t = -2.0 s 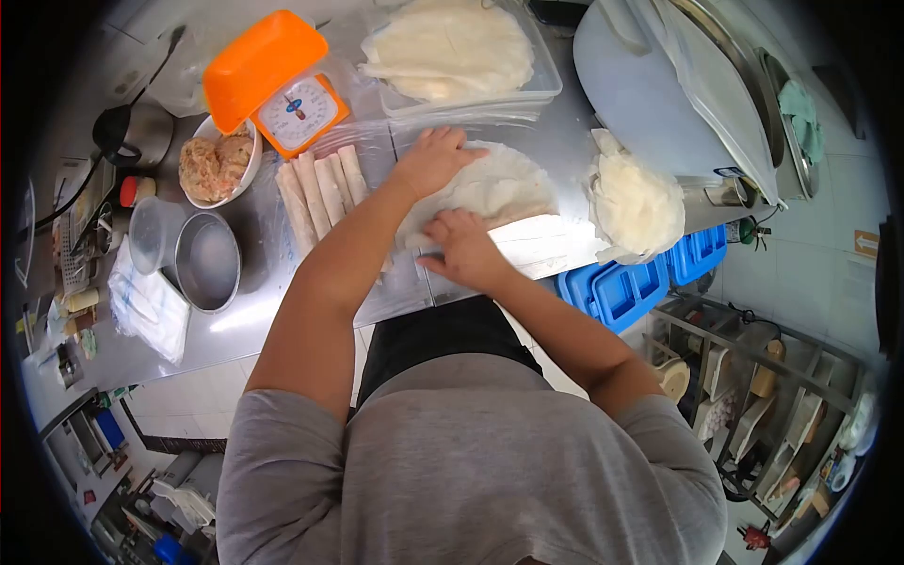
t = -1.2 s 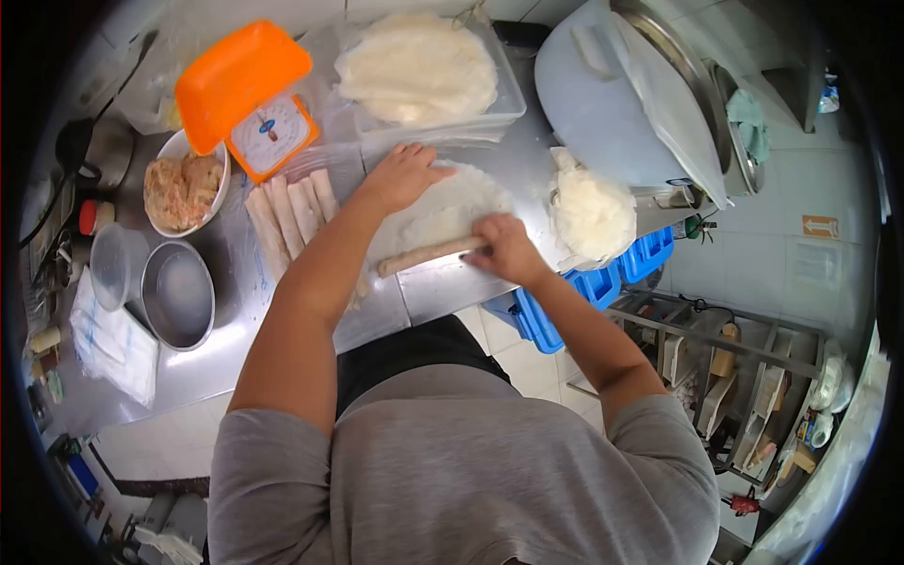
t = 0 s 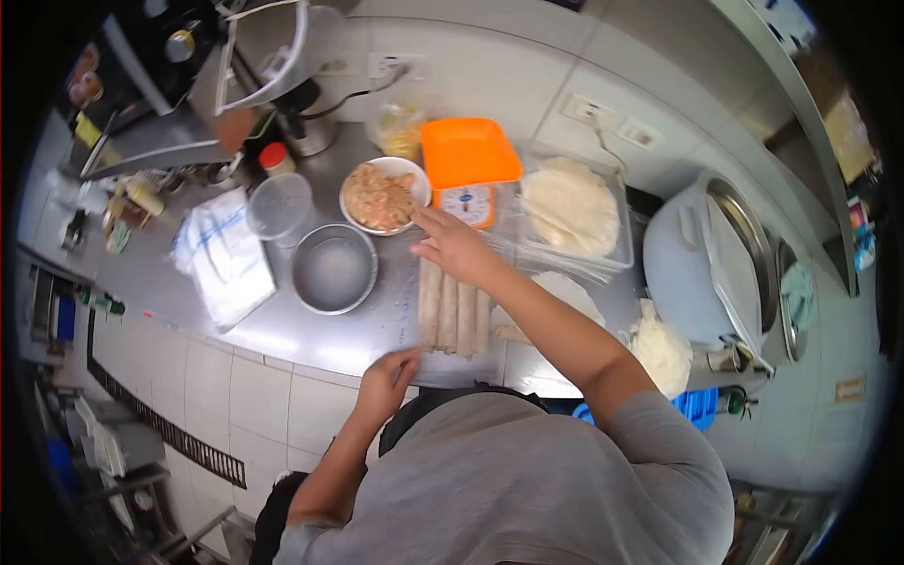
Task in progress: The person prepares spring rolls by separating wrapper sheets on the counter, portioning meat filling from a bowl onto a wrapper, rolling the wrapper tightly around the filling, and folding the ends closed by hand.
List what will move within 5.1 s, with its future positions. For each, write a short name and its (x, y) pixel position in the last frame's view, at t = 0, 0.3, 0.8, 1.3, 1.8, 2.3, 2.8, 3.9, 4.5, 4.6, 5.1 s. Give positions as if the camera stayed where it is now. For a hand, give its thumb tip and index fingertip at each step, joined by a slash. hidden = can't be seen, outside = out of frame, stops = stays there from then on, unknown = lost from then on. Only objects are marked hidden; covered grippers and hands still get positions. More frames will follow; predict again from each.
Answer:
spring roll (wrapper with meat filling): (554, 322) (554, 322) (554, 322) (579, 325) (601, 324) (604, 342) (595, 341) (633, 350) (631, 344) (627, 345) (625, 337)
left hand: (414, 364)/(415, 351) (361, 393)/(359, 381) (421, 363)/(421, 349) (523, 351)/(513, 311) (520, 360)/(511, 320) (522, 365)/(514, 324) (523, 362)/(518, 323) (546, 354)/(553, 344) (556, 338)/(561, 331) (553, 348)/(566, 336) (537, 332)/(538, 323)
right hand: (417, 250)/(417, 217) (342, 289)/(340, 244) (459, 181)/(427, 219) (549, 320)/(569, 284) (552, 318)/(571, 282) (580, 334)/(599, 303) (574, 311)/(595, 280) (587, 361)/(587, 351) (587, 343)/(587, 335) (581, 353)/(582, 342) (599, 341)/(597, 331)

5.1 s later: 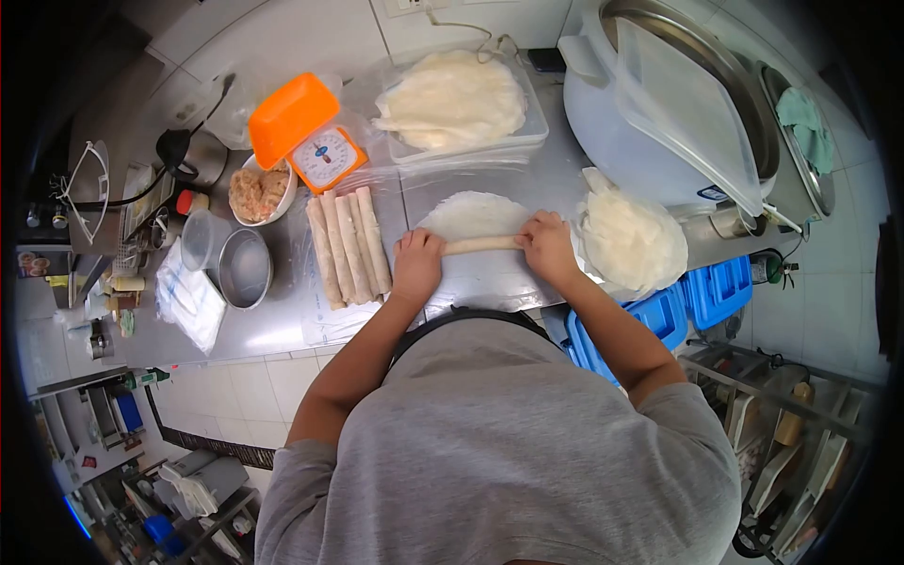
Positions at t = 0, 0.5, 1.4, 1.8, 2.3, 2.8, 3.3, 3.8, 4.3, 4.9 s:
spring roll (wrapper with meat filling): (479, 239) (475, 232) (473, 216) (472, 208) (471, 193) (444, 183) (432, 189) (425, 215) (424, 261) (399, 262)
left hand: (440, 252)/(439, 242) (459, 242)/(459, 234) (462, 223)/(464, 216) (459, 219)/(465, 196) (462, 212)/(466, 184) (350, 146)/(378, 104) (473, 184)/(467, 199) (463, 216)/(461, 216) (473, 288)/(442, 277) (453, 282)/(444, 278)
right hand: (524, 239)/(519, 228) (502, 237)/(495, 231) (494, 224)/(483, 217) (491, 220)/(478, 200) (492, 210)/(474, 186) (477, 199)/(463, 199) (492, 216)/(480, 192) (418, 290)/(424, 221) (450, 230)/(413, 256) (412, 330)/(401, 259)

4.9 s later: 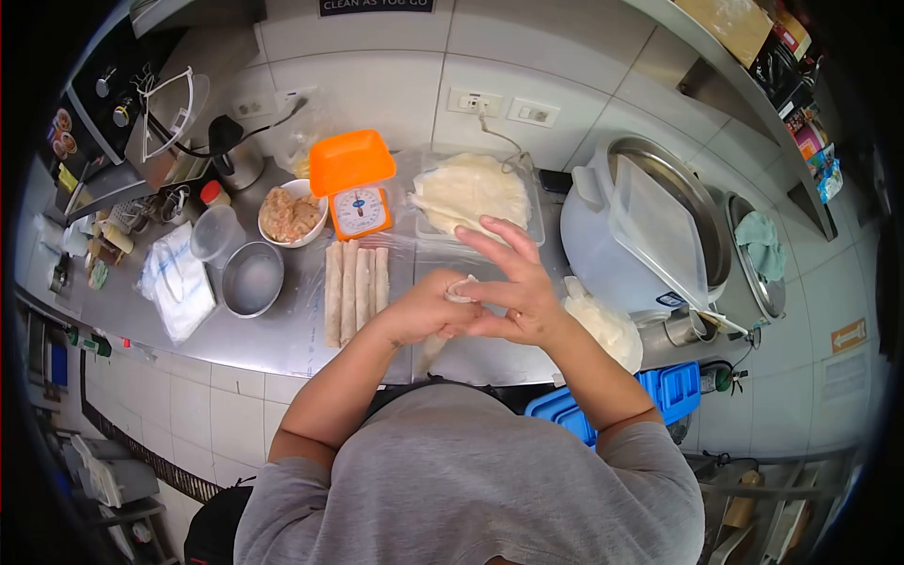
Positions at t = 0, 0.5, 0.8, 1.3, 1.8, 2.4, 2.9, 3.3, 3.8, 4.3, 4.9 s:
spring roll (wrapper with meat filling): (458, 294) (464, 308) (466, 296) (447, 283) (446, 279) (452, 297) (466, 291) (494, 262) (464, 262) (465, 262) (484, 304)
left hand: (489, 319)/(479, 317) (495, 321)/(484, 313) (493, 310)/(478, 308) (479, 293)/(458, 298) (473, 279)/(455, 288) (480, 312)/(463, 313) (493, 298)/(483, 299) (521, 308)/(519, 273) (501, 263)/(467, 272) (496, 275)/(485, 268) (508, 335)/(496, 316)
right hand: (468, 337)/(461, 292) (476, 339)/(474, 303) (503, 322)/(480, 293) (464, 355)/(459, 291) (424, 339)/(443, 280) (447, 352)/(458, 307) (475, 329)/(486, 286) (499, 244)/(469, 250) (465, 323)/(480, 278) (466, 324)/(486, 278) (488, 312)/(484, 295)

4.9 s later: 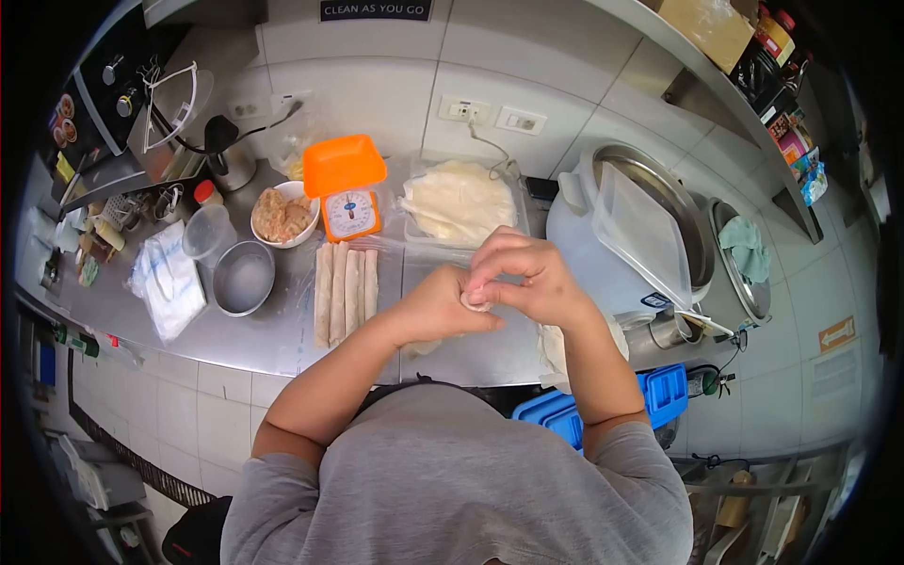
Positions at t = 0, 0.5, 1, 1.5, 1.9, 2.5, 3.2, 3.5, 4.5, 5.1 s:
spring roll (wrapper with meat filling): (473, 299) (464, 297) (455, 288) (449, 297) (461, 315) (396, 306) (323, 294) stops
creased round wrapper sheet: (459, 202) (459, 202) (459, 202) (459, 202) (459, 202) (459, 202) (459, 202) (459, 202) (432, 321) (462, 288)
left hand: (497, 327)/(485, 310) (489, 317)/(484, 307) (482, 302)/(465, 301) (481, 307)/(460, 308) (487, 321)/(475, 320) (351, 225)/(365, 255) (326, 270)/(322, 254) (384, 312)/(370, 271) (424, 322)/(417, 308) (470, 312)/(455, 293)
right hand: (478, 302)/(473, 286) (471, 316)/(470, 287) (485, 304)/(473, 270) (447, 342)/(454, 294) (457, 360)/(461, 313) (403, 302)/(391, 302) (356, 314)/(358, 289) (427, 246)/(430, 228) (465, 307)/(473, 302) (479, 297)/(478, 295)

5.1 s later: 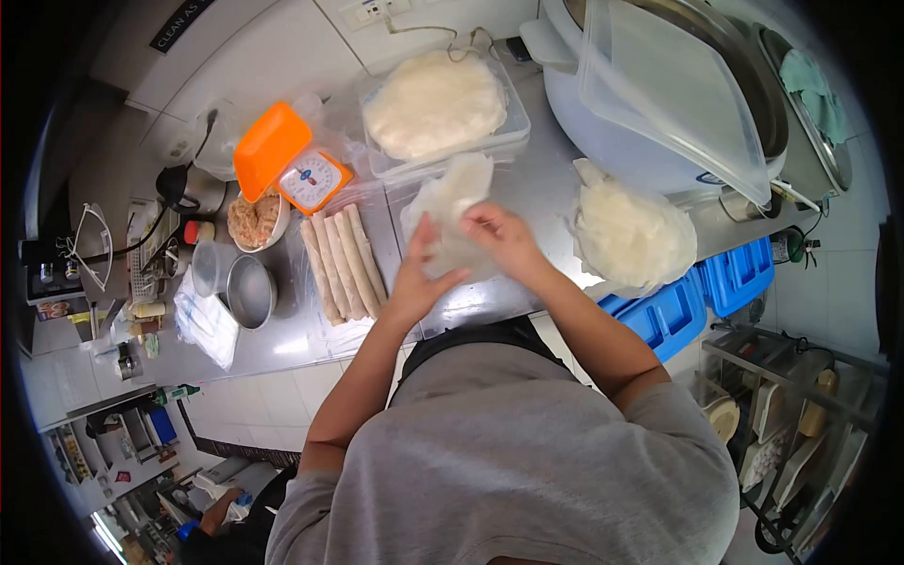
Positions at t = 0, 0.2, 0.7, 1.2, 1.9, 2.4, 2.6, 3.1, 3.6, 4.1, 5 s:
creased round wrapper sheet: (449, 216) (450, 218) (457, 236) (453, 252) (476, 259) (514, 238) (581, 225) (633, 226) stops
stack of wrapper sheets: (435, 106) (435, 106) (435, 106) (435, 106) (435, 106) (435, 106) (435, 106) (439, 163) (435, 107) stops
left hand: (458, 252)/(439, 229) (428, 230)/(449, 227) (442, 243)/(463, 240) (438, 249)/(441, 249) (417, 258)/(408, 240) (436, 233)/(428, 201) (436, 166)/(429, 138) (403, 108)/(412, 97) (459, 134)/(442, 104) (425, 99)/(415, 101) (419, 93)/(420, 105)
right hand: (463, 230)/(464, 226) (452, 239)/(457, 221) (459, 237)/(465, 226) (472, 241)/(472, 238) (483, 253)/(482, 238) (562, 217)/(569, 214) (596, 212)/(602, 199) (479, 126)/(474, 106) (481, 92)/(505, 76) (500, 104)/(512, 95) (450, 97)/(462, 99)

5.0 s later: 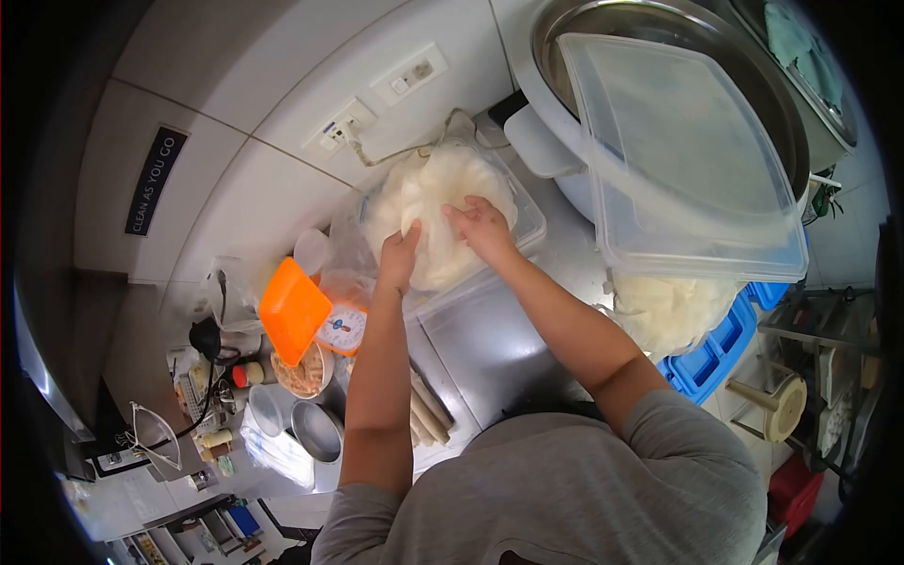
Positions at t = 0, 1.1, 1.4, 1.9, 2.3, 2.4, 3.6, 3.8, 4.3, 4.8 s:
stack of wrapper sheets: (438, 212) (439, 200) (466, 207) (447, 228) (441, 215) (443, 216) (432, 220) stops
thin translucent wrapper sheet: hidden hidden hidden (441, 247) (494, 258) (526, 294) (495, 367) (488, 370) (430, 386) (430, 386)
left hand: (419, 220)/(424, 226) (450, 240)/(430, 207) (417, 253)/(421, 229) (403, 255)/(404, 252) (389, 221)/(388, 216) (383, 218)/(379, 212) (491, 401)/(473, 378) (484, 399)/(468, 378) (378, 495)/(368, 485) (349, 506)/(340, 497)
right hand: (453, 215)/(465, 208) (432, 217)/(438, 217) (395, 211)/(401, 225) (453, 222)/(443, 225) (542, 222)/(506, 217) (573, 247)/(528, 241) (545, 357)/(532, 344) (528, 349)/(516, 337) (296, 412)/(270, 386) (279, 368)/(274, 358)

